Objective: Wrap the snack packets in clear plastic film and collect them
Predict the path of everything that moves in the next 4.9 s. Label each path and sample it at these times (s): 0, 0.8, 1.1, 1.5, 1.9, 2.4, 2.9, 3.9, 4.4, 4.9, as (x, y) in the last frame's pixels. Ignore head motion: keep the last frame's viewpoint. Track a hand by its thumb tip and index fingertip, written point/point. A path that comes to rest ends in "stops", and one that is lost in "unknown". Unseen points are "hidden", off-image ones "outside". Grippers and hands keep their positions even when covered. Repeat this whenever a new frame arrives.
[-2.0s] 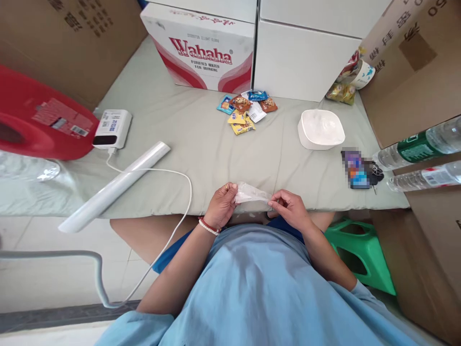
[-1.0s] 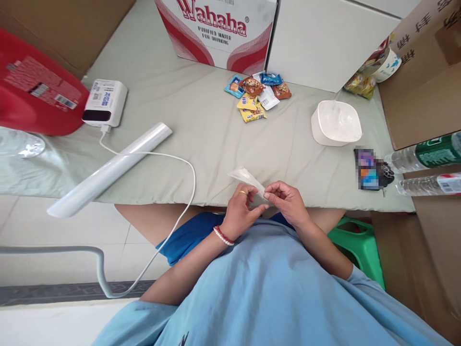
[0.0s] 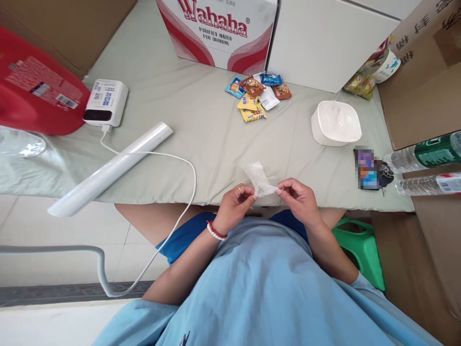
clear plastic film sheet: (260, 181) (259, 179) (260, 179) (249, 180) (258, 181) (249, 185) (243, 180) (259, 181) (258, 175) (264, 176)
left hand: (259, 196)/(255, 197) (249, 187)/(247, 190) (243, 181)/(237, 179) (227, 171)/(222, 175) (242, 181)/(230, 186) (222, 163)/(218, 179) (222, 162)/(223, 186) (231, 163)/(227, 164) (216, 143)/(217, 153) (251, 188)/(254, 189)
right hand: (276, 190)/(276, 191) (273, 187)/(273, 190) (279, 186)/(280, 189) (281, 188)/(282, 195) (290, 176)/(288, 179) (284, 184)/(286, 190) (266, 195)/(265, 193) (296, 158)/(299, 148) (297, 180)/(300, 169) (304, 170)/(305, 161)

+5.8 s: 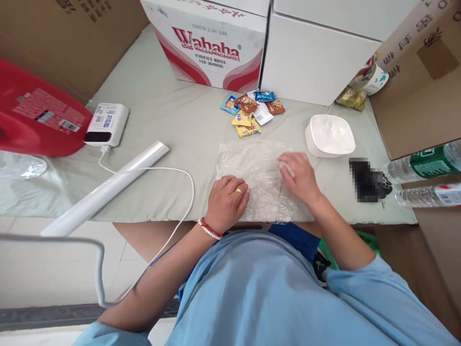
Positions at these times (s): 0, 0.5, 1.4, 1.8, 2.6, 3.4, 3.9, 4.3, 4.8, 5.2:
yellow snack packets: (246, 124) (246, 124) (247, 127) (243, 126) (278, 130) (272, 195) (258, 171) (257, 171) (253, 174) (257, 174)
left hand: (247, 190)/(248, 187) (230, 176)/(231, 160) (230, 175)/(231, 160) (230, 175)/(230, 160) (229, 174)/(230, 160) (235, 178)/(230, 158) (235, 178)/(231, 159) (234, 179)/(231, 159) (233, 178)/(231, 159) (224, 197)/(226, 172)
right hand: (281, 165)/(275, 160) (287, 167)/(282, 162) (254, 135)/(245, 115) (251, 135)/(242, 118) (272, 132)/(276, 124) (281, 202)/(265, 194) (256, 169)/(257, 158) (257, 180)/(252, 164) (256, 184)/(251, 165) (275, 212)/(274, 192)

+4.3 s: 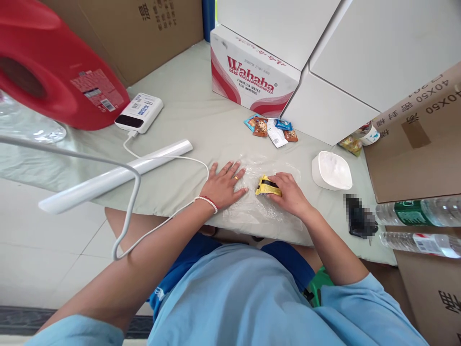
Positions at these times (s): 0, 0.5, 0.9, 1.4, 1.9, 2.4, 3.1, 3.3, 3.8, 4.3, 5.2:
clear plastic film sheet: (264, 195) (264, 195) (266, 195) (268, 186) (269, 183) (263, 180) (270, 183) (261, 178) (263, 188) (260, 190) (275, 190)
left hand: (246, 189)/(245, 170) (245, 188)/(245, 170) (238, 205)/(244, 182) (236, 191)/(232, 192) (243, 186)/(243, 186) (241, 168)/(238, 160) (271, 194)/(276, 191) (270, 194)/(276, 193) (247, 184)/(256, 185) (247, 186)/(245, 180) (276, 202)/(277, 195)
right hand: (266, 195)/(264, 179) (264, 198)/(263, 180) (279, 229)/(282, 209) (295, 207)/(292, 206) (292, 189)/(289, 190) (291, 183)/(288, 177) (271, 164)/(269, 164) (278, 179)/(276, 182) (271, 197)/(260, 193) (268, 201)/(261, 194) (288, 193)/(287, 191)

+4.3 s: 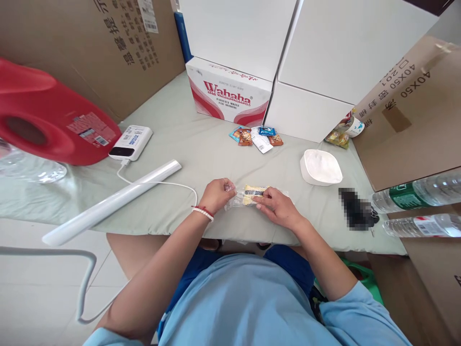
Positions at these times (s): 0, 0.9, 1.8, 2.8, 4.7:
clear plastic film sheet: (250, 196) (265, 195) (252, 193) (253, 195) (341, 138)
yellow snack packets: (253, 195) (255, 191) (250, 193) (253, 197) (341, 138)
left hand: (237, 193)/(235, 189) (267, 206)/(267, 199) (255, 197)/(247, 184) (249, 192)/(246, 189) unknown
right hand: (258, 205)/(251, 200) (280, 195)/(279, 193) (256, 185)/(256, 188) (251, 211)/(253, 199) (337, 136)/(355, 134)

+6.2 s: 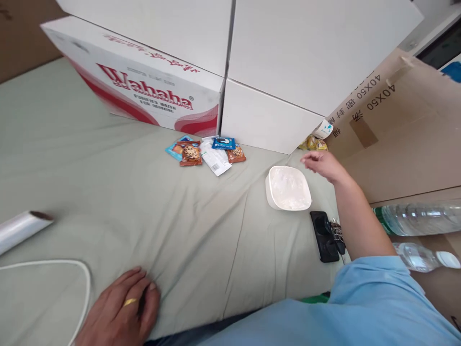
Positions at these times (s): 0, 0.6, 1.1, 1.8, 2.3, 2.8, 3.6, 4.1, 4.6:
clear plastic film sheet: hidden (315, 195) (236, 266) (206, 301) (210, 295) (205, 325) (211, 307) (191, 313) (197, 319)
right hand: (301, 160)/(301, 160) (329, 197)/(328, 198) (242, 283)/(246, 274) (214, 318)/(223, 307) (231, 310)/(235, 280) (230, 314)/(229, 297) (239, 292)/(241, 281) (234, 302)/(236, 289) (235, 296)/(239, 287)

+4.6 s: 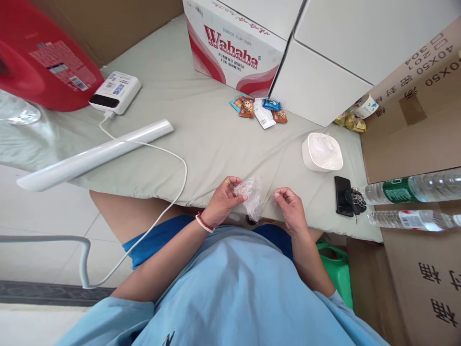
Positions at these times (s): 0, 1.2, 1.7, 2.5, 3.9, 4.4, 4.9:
clear plastic film sheet: (251, 196) (268, 209) (285, 205) (282, 209) (263, 194) stops
left hand: (250, 196)/(241, 184) (272, 202)/(266, 197) (258, 194)/(253, 193) (265, 194)/(264, 194) (234, 178)/(228, 170) (243, 185)/(242, 180) (256, 204)/(258, 202)
right hand: (274, 194)/(274, 195) (276, 199)/(266, 199) (297, 196)/(288, 200) (292, 200)/(287, 211) (302, 188)/(301, 195) (295, 186)/(295, 194) (301, 193)/(298, 195)

